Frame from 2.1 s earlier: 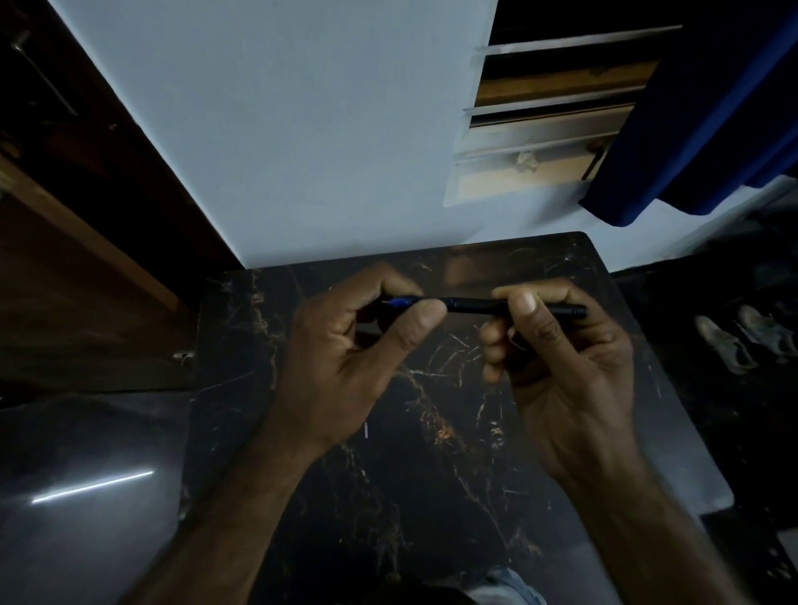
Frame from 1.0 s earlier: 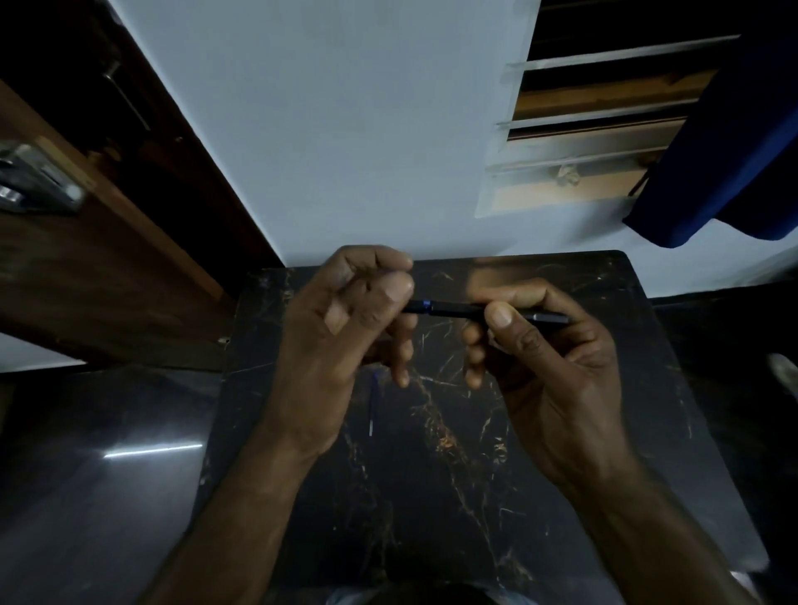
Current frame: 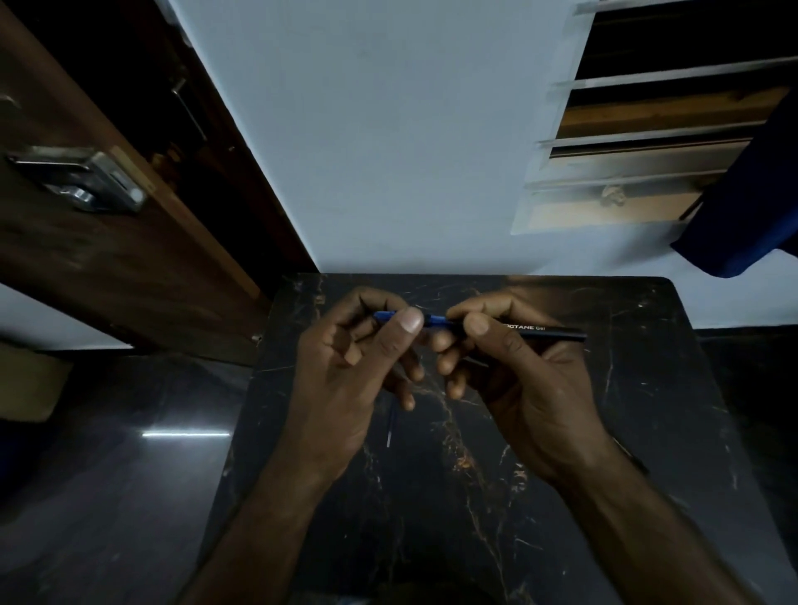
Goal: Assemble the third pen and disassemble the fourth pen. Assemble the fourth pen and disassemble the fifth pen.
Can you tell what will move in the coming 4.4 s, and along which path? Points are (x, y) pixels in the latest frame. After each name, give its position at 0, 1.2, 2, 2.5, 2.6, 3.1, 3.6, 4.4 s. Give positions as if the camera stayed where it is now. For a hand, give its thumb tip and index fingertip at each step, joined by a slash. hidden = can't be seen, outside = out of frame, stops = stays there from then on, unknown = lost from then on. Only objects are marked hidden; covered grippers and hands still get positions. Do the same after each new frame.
black pen barrel with white lettering: (517, 329) (541, 358) (512, 350) (482, 339) (477, 343) (496, 387) (498, 398) (587, 411)
black pen grip section with blue tip: (409, 319) (366, 406) (350, 402) hidden hidden hidden hidden hidden
thin blue ink refill: hidden (409, 323) (381, 313) (291, 294) (252, 296) (335, 429) (347, 437) hidden
thin blue-violet ink refill: (390, 418) (390, 418) (390, 418) (390, 418) (390, 418) (390, 418) (390, 418) (397, 403)
left hand: (410, 319)/(412, 325) (376, 410)/(367, 401) (364, 404)/(350, 397) (403, 316)/(409, 298) (398, 322)/(391, 302) (332, 402)/(331, 404) (344, 408)/(341, 411) (400, 407)/(389, 413)
right hand: (472, 322)/(451, 319) (497, 361)/(492, 350) (474, 350)/(467, 344) (438, 327)/(433, 323) (433, 330)/(428, 325) (456, 378)/(448, 372) (461, 397)/(451, 393) (538, 409)/(527, 410)

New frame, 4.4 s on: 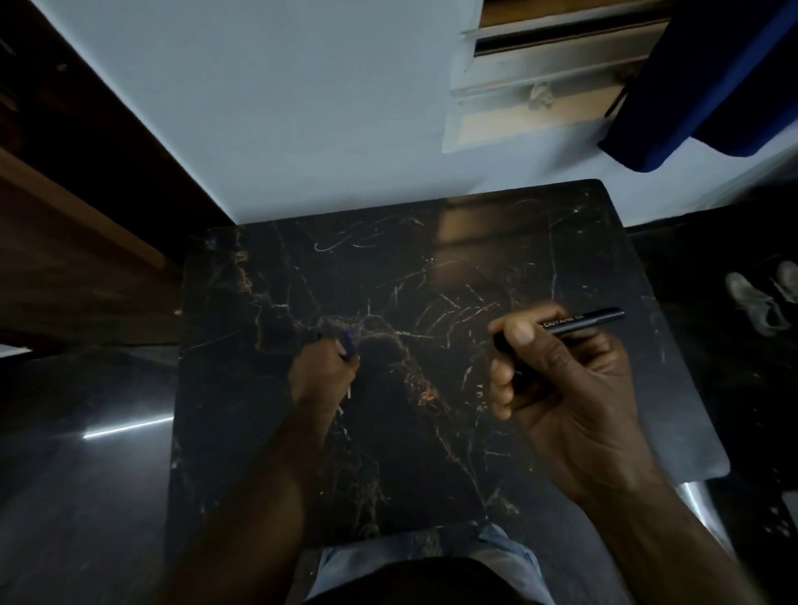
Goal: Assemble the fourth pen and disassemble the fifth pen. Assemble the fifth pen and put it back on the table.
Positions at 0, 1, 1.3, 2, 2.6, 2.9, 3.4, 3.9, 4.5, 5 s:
black pen barrel with white lettering: (561, 326) (652, 251) (609, 264) (573, 291) (537, 295) (615, 289) (640, 298) (615, 289) (610, 293) (630, 275)
black pen grip section with blue tip: hidden hidden hidden hidden hidden hidden (312, 361) (306, 361) (311, 316) (404, 258)
thin blue-violet ink refill: (349, 353) hidden hidden hidden hidden hidden (645, 289) (599, 272) (623, 275) hidden
left hand: (354, 356)/(343, 364) (427, 227)/(441, 232) (432, 248)/(442, 248) (409, 256)/(487, 230) (338, 275)/(401, 235) (312, 357)/(308, 342) (326, 367)/(315, 358) (313, 370)/(308, 365) (321, 319)/(320, 313) (431, 275)/(409, 248)
right hand: (507, 335)/(492, 338) (613, 256)/(580, 231) (572, 268)/(538, 240) (522, 294)/(502, 280) (476, 289)/(459, 287) (555, 279)/(563, 288) (595, 302)/(579, 300) (566, 294)/(552, 291) (551, 299)/(535, 294) (535, 264)/(530, 255)

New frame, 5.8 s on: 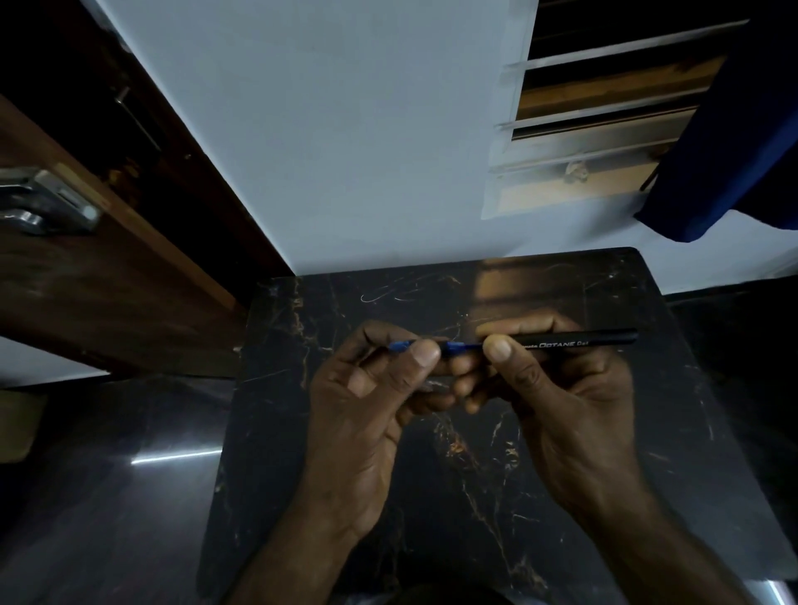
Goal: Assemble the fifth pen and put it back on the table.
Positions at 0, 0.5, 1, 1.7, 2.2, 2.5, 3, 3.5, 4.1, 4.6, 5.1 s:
black pen barrel with white lettering: (557, 341) (538, 337) (502, 334) (454, 329) (414, 330) (393, 330) (382, 343) (390, 334) (497, 363) (518, 392) (511, 385)
black pen grip section with blue tip: (426, 347) (429, 348) (394, 329) (352, 322) (315, 324) (297, 319) (300, 316) (304, 323) (427, 328) (451, 354) (449, 350)
black pen cap with blue clip: (356, 389) (356, 389) (356, 389) (356, 389) (356, 389) (356, 389) (356, 389) (356, 389) (356, 389) (353, 383) (394, 355)
left hand: (436, 349)/(422, 349) (442, 355)/(431, 337) (409, 341)/(402, 314) (358, 331)/(356, 310) (313, 327)/(319, 310) (298, 318)/(304, 305) (303, 323)/(304, 307) (313, 328)/(313, 318) (360, 368)/(342, 381) (362, 375)/(342, 391) (387, 349)/(398, 357)
right hand: (497, 340)/(483, 331) (498, 337)/(485, 337) (479, 318)/(457, 304) (476, 309)/(468, 339) (445, 309)/(422, 302) (421, 298)/(405, 350) (392, 314)/(394, 337) (390, 328)/(395, 343) (498, 358)/(492, 380) (521, 383)/(517, 404) (511, 382)/(511, 381)

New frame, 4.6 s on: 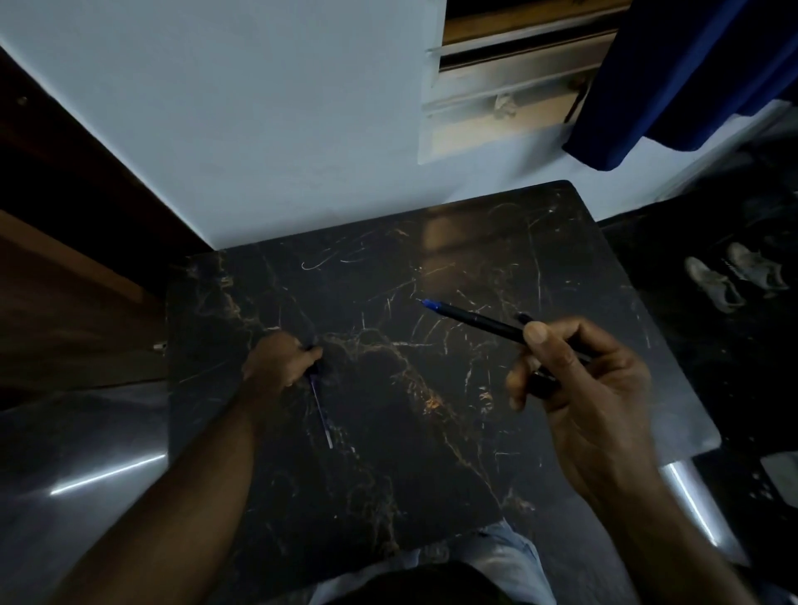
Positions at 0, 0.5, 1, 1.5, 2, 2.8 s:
black pen barrel with white lettering: (534, 341) (524, 334) (512, 342) (513, 341) (447, 328) (362, 403)
black pen grip section with blue tip: (449, 311) (446, 306) (423, 321) (427, 314) hidden hidden
black pen cap with blue clip: (313, 361) (355, 326) (333, 356) hidden hidden (325, 399)
left hand: (321, 349)/(301, 371) (355, 317)/(368, 324) (365, 292)/(377, 285) (371, 301)/(378, 293) (338, 302)/(344, 294) (265, 441)/(280, 430)
right hand: (539, 330)/(531, 353) (530, 330)/(519, 329) (521, 345)/(515, 336) (525, 344)/(520, 331) (448, 335)/(446, 330) (354, 402)/(366, 401)

